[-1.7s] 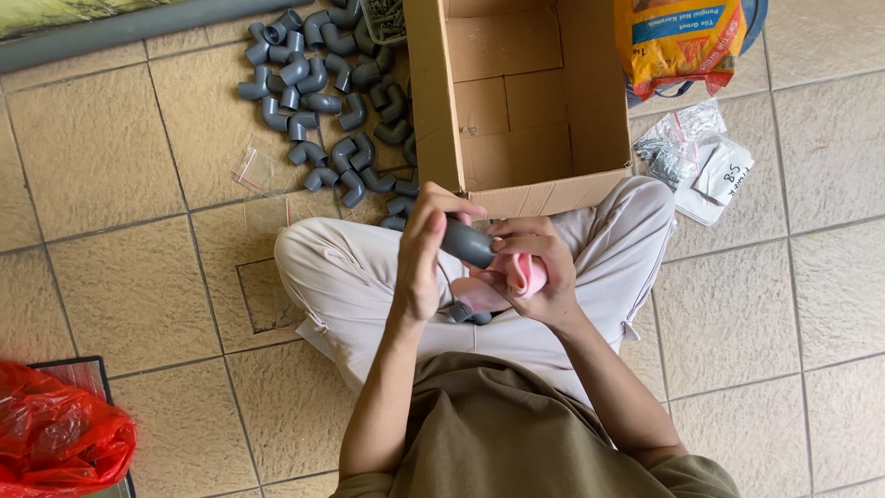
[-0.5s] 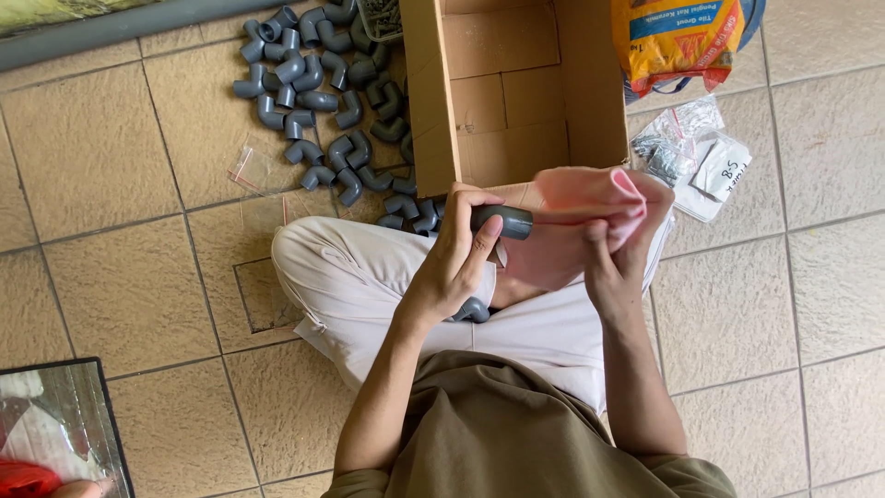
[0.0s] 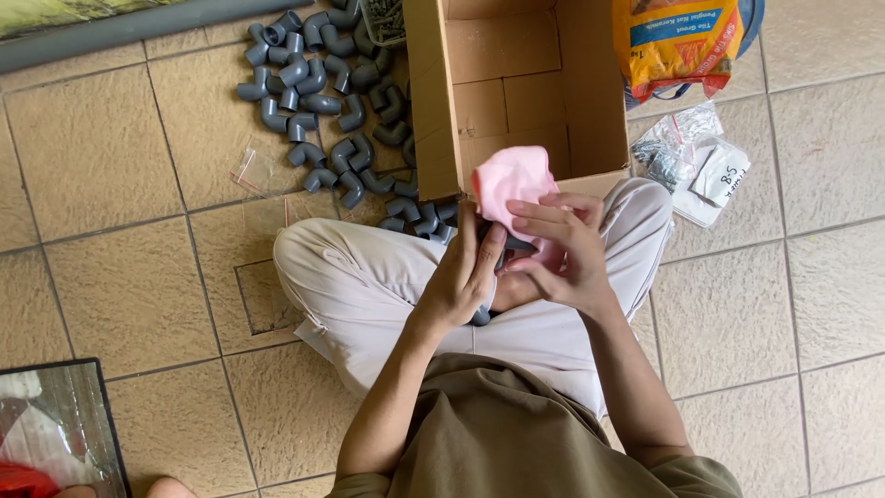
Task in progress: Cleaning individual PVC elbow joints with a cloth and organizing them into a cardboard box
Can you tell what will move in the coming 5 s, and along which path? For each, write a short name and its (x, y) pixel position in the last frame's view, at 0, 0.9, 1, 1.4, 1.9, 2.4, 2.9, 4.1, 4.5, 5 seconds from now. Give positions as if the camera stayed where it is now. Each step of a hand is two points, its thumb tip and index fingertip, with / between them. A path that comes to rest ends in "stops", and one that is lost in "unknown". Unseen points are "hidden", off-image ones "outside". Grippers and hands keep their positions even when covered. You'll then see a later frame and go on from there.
gray PVC elbow joint: (503, 241) (507, 248) (516, 244) (521, 233) (502, 238) (491, 211) (500, 224) (534, 176) (528, 105) hidden
pink cloth: (517, 194) (533, 259) (534, 248) (532, 272) (522, 269) (560, 250) (538, 280) (613, 242) (602, 165) (536, 83)
left hand: (498, 232)/(502, 224) (507, 237)/(512, 228) (530, 259)/(528, 232) (521, 256)/(530, 223) (526, 251)/(507, 216) (503, 232)/(468, 196) (499, 235)/(511, 226) (537, 196)/(517, 171) (499, 153)/(492, 135) (475, 38)/(477, 10)
right hand: (502, 274)/(510, 221) (565, 255)/(536, 220) (528, 287)/(543, 221) (526, 196)/(515, 228) (510, 197)/(506, 225) (552, 195)/(554, 170) (514, 244)/(518, 208) (550, 199)/(561, 164) (549, 116)/(545, 85) (484, 47)/(478, 29)

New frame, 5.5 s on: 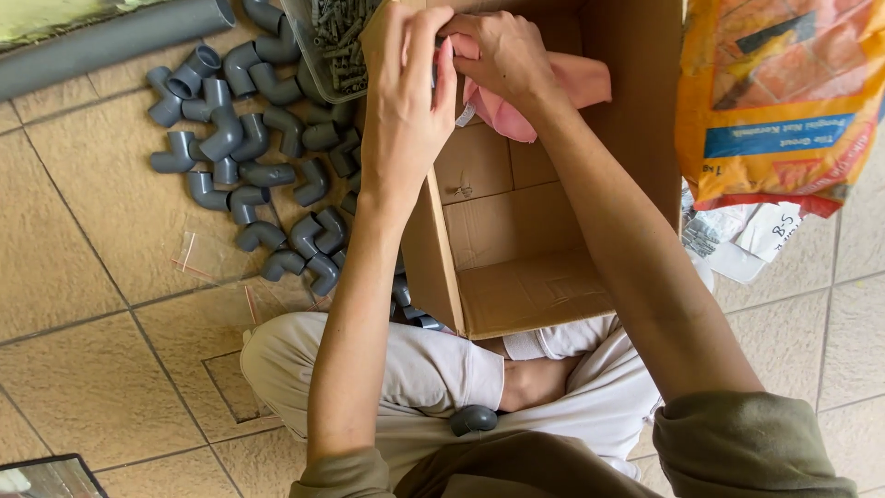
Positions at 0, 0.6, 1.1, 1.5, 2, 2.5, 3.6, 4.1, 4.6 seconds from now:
gray PVC elbow joint: (314, 183) (314, 183) (314, 183) (314, 183) (314, 183) (314, 183) (445, 431) (539, 489) outside
pink cloth: (526, 100) (517, 99) (541, 345) (540, 413) (416, 460) (390, 256) outside outside outside
left hand: (452, 48)/(451, 10) (437, 39)/(424, 7) (464, 294)/(456, 275) (413, 421)/(432, 396) (348, 398)/(383, 334) (273, 347)/(298, 301) (434, 464)/(445, 425) outside outside
right hand: (463, 61)/(452, 38) (454, 58)/(477, 14) (479, 286)/(480, 274) (427, 394)/(424, 387) (369, 411)/(336, 380) (311, 215)/(281, 188) (445, 497)/(438, 474) (556, 494)/(569, 452) outside/(562, 465)

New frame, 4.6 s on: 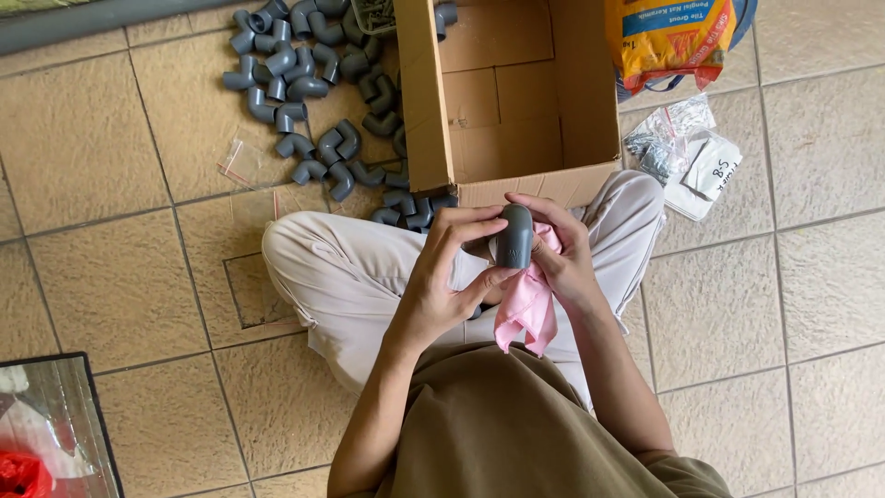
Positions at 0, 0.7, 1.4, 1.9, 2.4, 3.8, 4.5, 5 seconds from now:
gray PVC elbow joint: (513, 235) (493, 240) (494, 247) (476, 252) (491, 254) (459, 230) (426, 215) (436, 211)
pink cloth: (527, 297) (528, 275) (547, 230) (509, 245) (515, 264) (509, 218) (513, 215) (532, 187)
left hand: (514, 269)/(505, 220) (512, 265)/(487, 212) (510, 263)/(504, 224) (489, 271)/(483, 237) (502, 267)/(502, 232) (469, 237)/(469, 202) (451, 218)/(431, 192) (458, 217)/(440, 189)
right hand: (514, 235)/(512, 200) (499, 241)/(505, 201) (575, 217)/(614, 199) (545, 262)/(569, 188) (521, 242)/(505, 214) (493, 254)/(519, 184) (566, 219)/(556, 187) (589, 246)/(592, 174)

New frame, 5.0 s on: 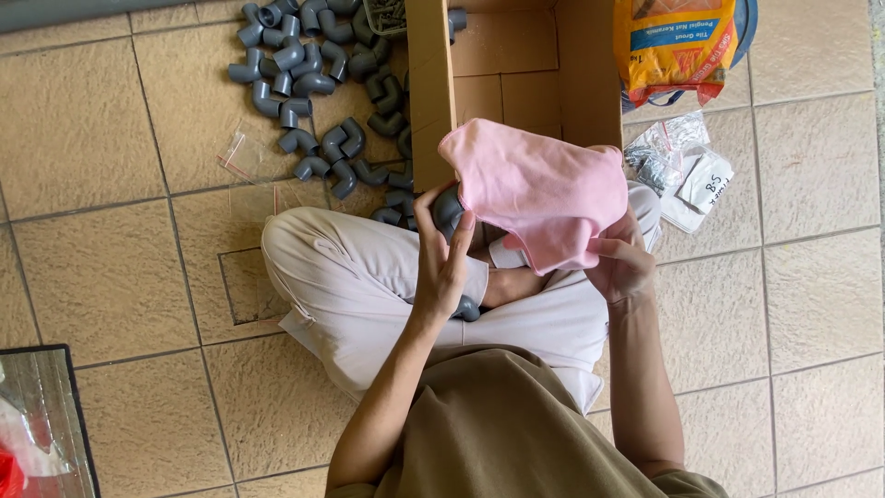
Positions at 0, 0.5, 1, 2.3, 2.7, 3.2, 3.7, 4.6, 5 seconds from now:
gray PVC elbow joint: (447, 210) (466, 224) (486, 238) (498, 251) (514, 245) (496, 248) (515, 247) (452, 223) (467, 217)
pink cloth: (539, 191) (559, 182) (513, 235) (535, 225) (524, 282) (510, 254) (522, 302) (505, 243) (505, 265)
left hand: (473, 215)/(455, 187) (489, 230)/(502, 208) (508, 254)/(512, 222) (526, 273)/(523, 233) (518, 266)/(512, 235) (500, 242)/(503, 224) (515, 271)/(519, 243) (450, 210)/(451, 203) (481, 224)/(469, 201)
right hand: (594, 252)/(599, 181) (520, 274)/(485, 224) (526, 226)/(511, 200) (523, 250)/(533, 256) (514, 209)/(520, 236) (530, 232)/(515, 213) (524, 199)/(508, 246) (472, 196)/(478, 204) (488, 178)/(482, 211)

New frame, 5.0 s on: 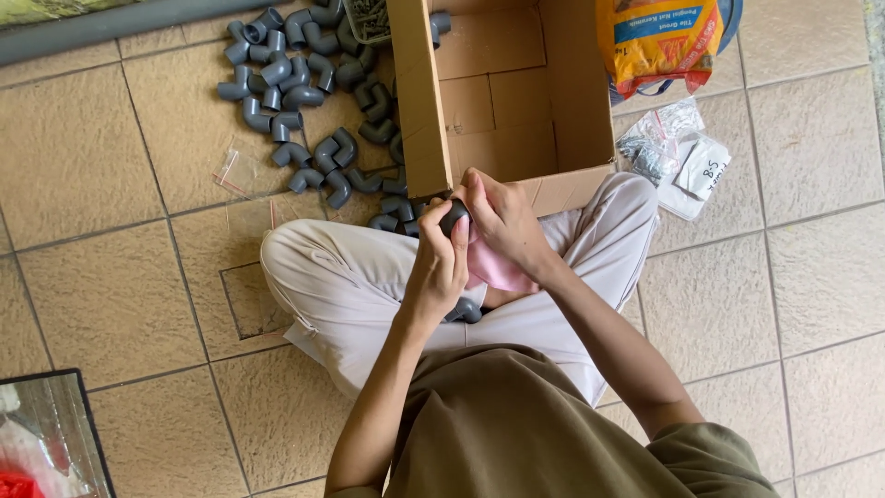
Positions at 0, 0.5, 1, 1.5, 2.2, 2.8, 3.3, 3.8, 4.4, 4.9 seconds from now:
gray PVC elbow joint: (454, 217) (450, 229) (471, 219) (454, 213) (491, 235) (483, 228) (475, 229) (513, 231) (482, 237) (497, 239)
pink cloth: (494, 263) (474, 239) (514, 272) (533, 222) (502, 268) (501, 266) (501, 266) (524, 268) (511, 262) (541, 241)
left hand: (468, 224)/(454, 201) (448, 226)/(461, 218) (485, 229)/(471, 196) (462, 226)/(441, 191) (500, 248)/(495, 217) (500, 243)/(486, 219) (480, 241)/(483, 223) (507, 249)/(496, 200) (492, 243)/(485, 216) (510, 253)/(488, 216)
right hand: (469, 178)/(468, 211) (458, 232)/(454, 206) (486, 184)/(486, 207) (576, 191)/(565, 177) (514, 213)/(495, 225) (524, 227)/(508, 236) (500, 244)/(495, 231) (532, 193)/(508, 232) (511, 200)/(503, 227) (547, 228)/(534, 198)

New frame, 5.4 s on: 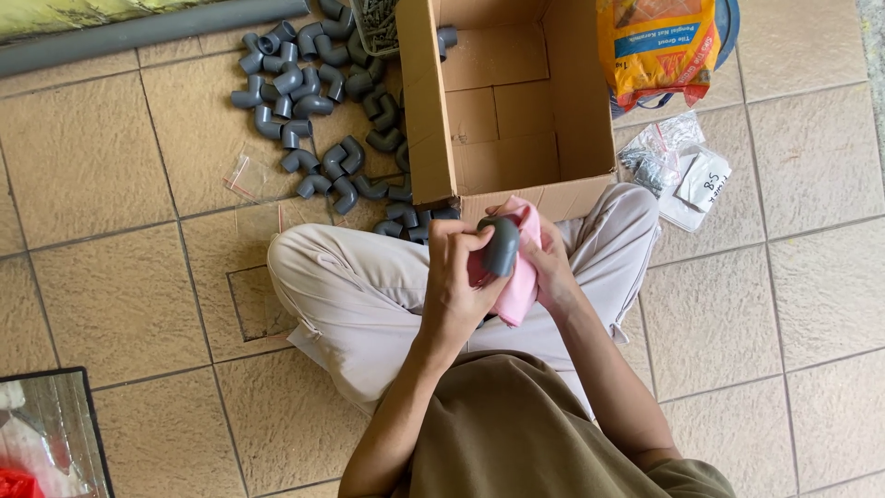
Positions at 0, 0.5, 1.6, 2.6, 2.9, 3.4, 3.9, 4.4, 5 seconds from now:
gray PVC elbow joint: (501, 243) (517, 234) (480, 251) (487, 250) (474, 252) (477, 252) (493, 239) (495, 284) (510, 253)
pink cloth: (520, 271) (521, 281) (507, 291) (516, 283) (541, 254) (498, 277) (511, 277) (520, 245) (535, 242)
left hand: (512, 256)/(491, 238) (534, 267)/(504, 220) (469, 240)/(481, 187) (498, 270)/(486, 223) (489, 266)/(479, 233) (484, 262)/(490, 234) (519, 268)/(520, 218) (492, 255)/(502, 265) (439, 228)/(477, 256)
right hand: (520, 237)/(497, 212) (535, 221)/(511, 218) (490, 280)/(505, 264) (507, 257)/(511, 216) (550, 255)/(578, 231) (495, 274)/(490, 250) (518, 236)/(511, 253) (515, 284)/(526, 281) (533, 251)/(541, 270)

